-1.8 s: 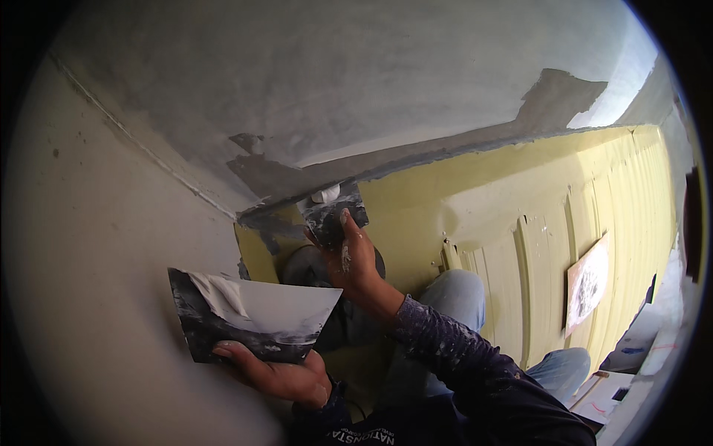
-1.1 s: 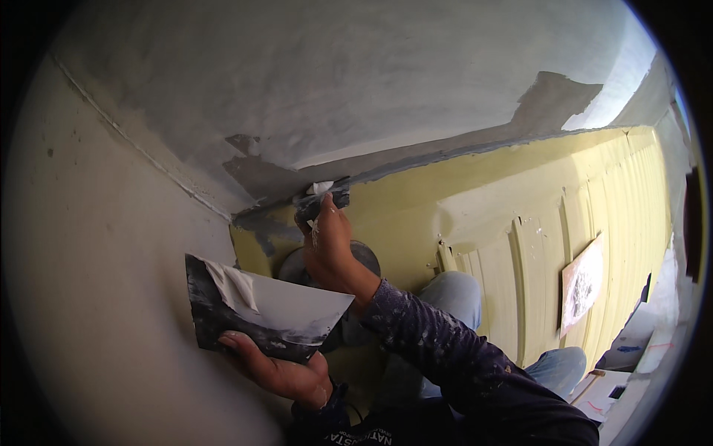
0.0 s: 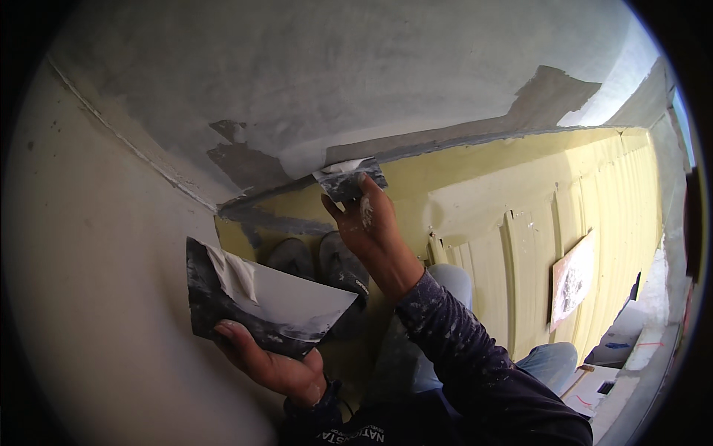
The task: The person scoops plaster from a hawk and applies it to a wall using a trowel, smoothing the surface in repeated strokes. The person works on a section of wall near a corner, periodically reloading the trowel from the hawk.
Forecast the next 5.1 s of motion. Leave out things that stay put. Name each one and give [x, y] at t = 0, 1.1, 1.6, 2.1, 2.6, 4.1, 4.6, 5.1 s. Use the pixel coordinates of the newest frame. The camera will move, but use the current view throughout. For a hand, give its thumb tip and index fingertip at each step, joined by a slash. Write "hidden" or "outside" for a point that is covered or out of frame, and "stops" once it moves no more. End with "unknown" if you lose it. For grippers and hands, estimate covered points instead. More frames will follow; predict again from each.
large wide metal plastering blade: [262, 300] [270, 296] [267, 298] [270, 294] [268, 293] [279, 292] [387, 258] [344, 287]
small metal plastering blade: [350, 180] [392, 165] [439, 133] [436, 147] [472, 132] [502, 121] [429, 319] [505, 148]
left hand: [266, 332]/[214, 304] [259, 325]/[225, 296] [254, 324]/[220, 293] [238, 316]/[226, 283] [228, 314]/[225, 279] [239, 306]/[239, 273] [349, 286]/[368, 272] [328, 312]/[319, 268]
right hand: [360, 174]/[351, 172] [406, 160]/[395, 156] [459, 125]/[445, 122] [450, 140]/[442, 138] [491, 122]/[483, 120] [516, 99]/[507, 103] [444, 322]/[430, 340] [498, 164]/[502, 145]

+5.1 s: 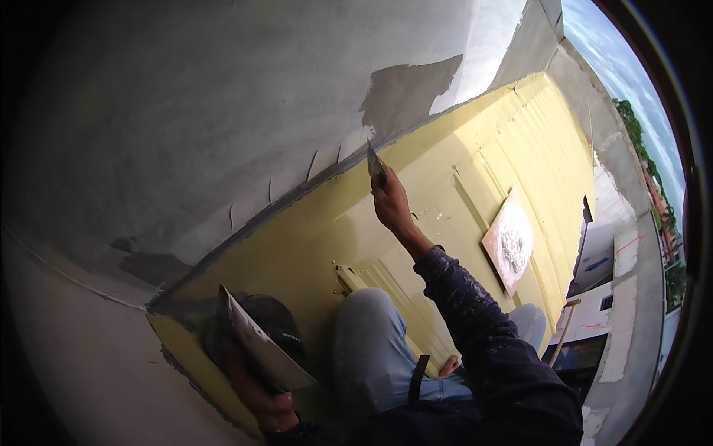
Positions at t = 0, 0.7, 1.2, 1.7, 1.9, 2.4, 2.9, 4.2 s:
large wide metal plastering blade: [261, 343] [222, 381] [230, 396] [249, 312] [257, 356] [256, 351] [260, 352] [249, 346]
small metal plastering blade: [374, 163] [260, 198] [157, 285] [293, 366] [294, 312] [388, 136] [338, 149] [282, 318]
left hand: [253, 368]/[238, 334] [243, 408]/[208, 402] [206, 411]/[193, 399] [243, 358]/[248, 336] [264, 372]/[247, 347] [239, 369]/[229, 333] [256, 366]/[239, 344] [211, 355]/[227, 327]
right hand: [372, 180]/[371, 161] [242, 219]/[263, 195] [160, 311]/[167, 272] [313, 368]/[295, 395] [318, 324]/[282, 322] [382, 145]/[379, 138] [322, 161]/[327, 159] [303, 335]/[288, 329]

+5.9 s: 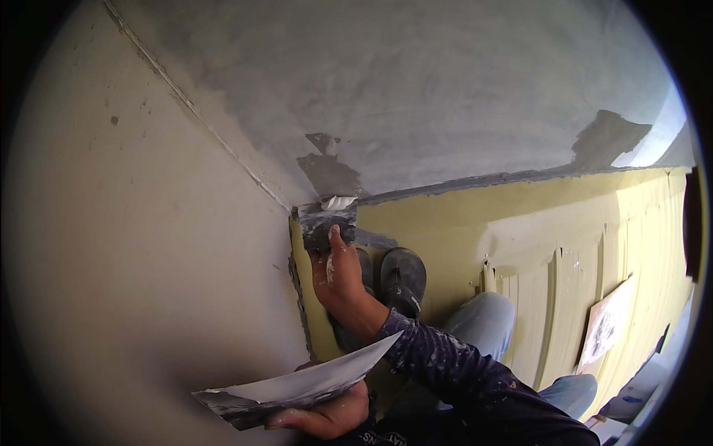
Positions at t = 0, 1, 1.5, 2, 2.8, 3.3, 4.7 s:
large wide metal plastering blade: [295, 388] [297, 391] [371, 304] [371, 298] [279, 344] [291, 356] [318, 312]
small metal plastering blade: [329, 222] [276, 156] [422, 269] [466, 240] [358, 217] [352, 190] [370, 216]
left hand: [347, 383]/[262, 413] [338, 364]/[255, 415] [330, 321]/[336, 282] [337, 301]/[336, 270] [335, 357]/[250, 368] [339, 353]/[266, 385] [312, 335]/[292, 281]
right hand: [333, 226]/[324, 224] [299, 138]/[281, 147] [431, 304]/[416, 264] [474, 285]/[435, 276] [365, 220]/[350, 218] [360, 177]/[351, 177] [379, 216]/[363, 215]

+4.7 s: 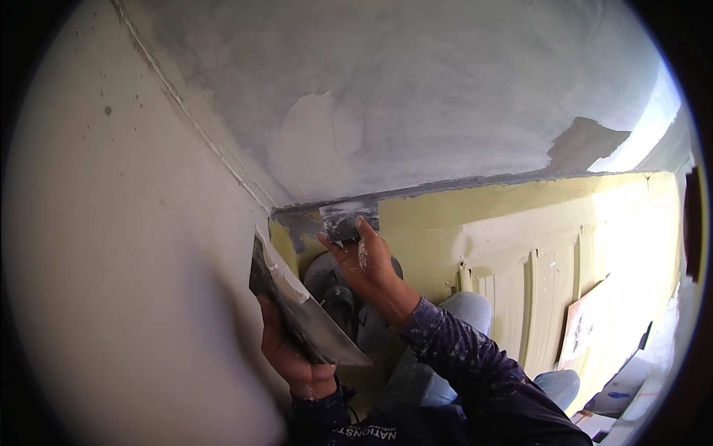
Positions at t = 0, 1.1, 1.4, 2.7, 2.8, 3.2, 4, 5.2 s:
large wide metal plastering blade: [299, 312] [300, 331] [302, 333] hidden hidden [355, 301] [366, 289] [406, 331]
small metal plastering blade: [349, 220] [359, 214] [324, 224] [349, 183] [379, 253] [420, 270] [415, 295] [298, 210]
left hand: [295, 334]/[272, 283] [270, 327]/[267, 301] [287, 336]/[262, 312] [304, 303]/[277, 266] [302, 296]/[291, 260] [326, 310]/[309, 268] [343, 297]/[370, 272] [361, 323]/[378, 296]
right hand: [357, 220]/[342, 219] [377, 212]/[348, 219] [328, 226]/[313, 230] [353, 244]/[345, 186] [376, 279]/[366, 224] [413, 308]/[421, 257] [425, 316]/[394, 327] [305, 204]/[293, 204]

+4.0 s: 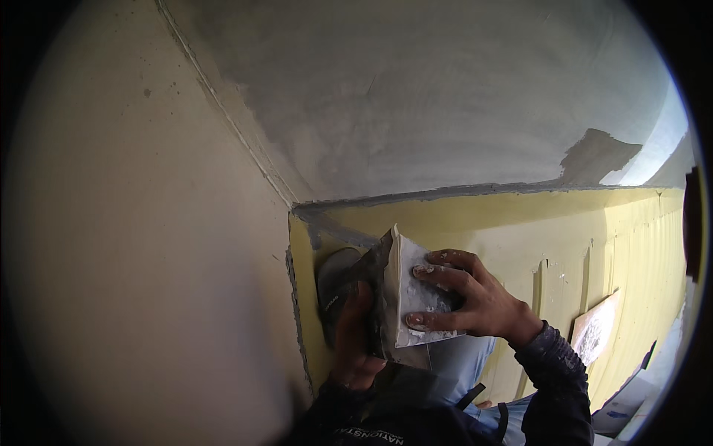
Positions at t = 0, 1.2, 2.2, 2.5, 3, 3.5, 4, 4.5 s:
large wide metal plastering blade: [381, 284] [417, 326] [368, 244] [355, 287] [411, 258] [418, 205] outside outside
small metal plastering blade: [428, 292] [318, 206] [390, 305] [427, 231] [344, 299] [357, 266] [371, 267] [375, 270]
left hand: [359, 290]/[385, 269] [374, 316]/[392, 291] [338, 281]/[356, 257] [323, 279]/[337, 258] [335, 325]/[323, 293] [348, 276]/[342, 265] [366, 288]/[351, 270] [368, 292]/[360, 269]
right hand: [436, 314]/[406, 321] [325, 202]/[313, 201] [419, 337]/[382, 321] [444, 260]/[415, 240] [427, 255]/[408, 261] [448, 214]/[424, 208] unknown

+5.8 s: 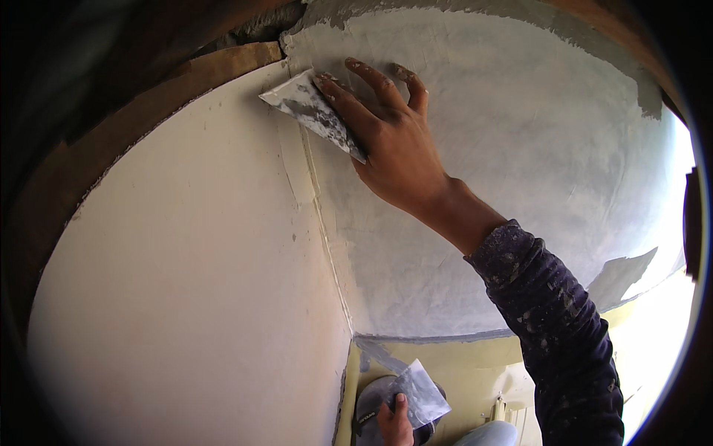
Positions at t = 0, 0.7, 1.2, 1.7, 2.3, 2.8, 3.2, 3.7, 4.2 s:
large wide metal plastering blade: [312, 109] [278, 91] [322, 253] [356, 347] [434, 433] [478, 367] [433, 393] [369, 350] [361, 344]
small metal plastering blade: [416, 396] [420, 397] [420, 400] [427, 413] [422, 388] [415, 402] [391, 397] [428, 415] [432, 416]
left hand: [405, 399]/[400, 387] [406, 405]/[401, 397] [406, 400]/[409, 399] [411, 407]/[415, 411] [401, 400]/[424, 398] [392, 399]/[396, 386] [372, 397]/[372, 392] [409, 409]/[412, 407] [412, 410]/[416, 408]
right hand: [341, 131]/[325, 84] [312, 109]/[296, 69] [344, 245]/[324, 217] [376, 346]/[357, 325] [448, 430]/outside [487, 386]/[456, 382] [436, 404]/[416, 391] [373, 337]/[367, 340] [362, 327]/[354, 335]

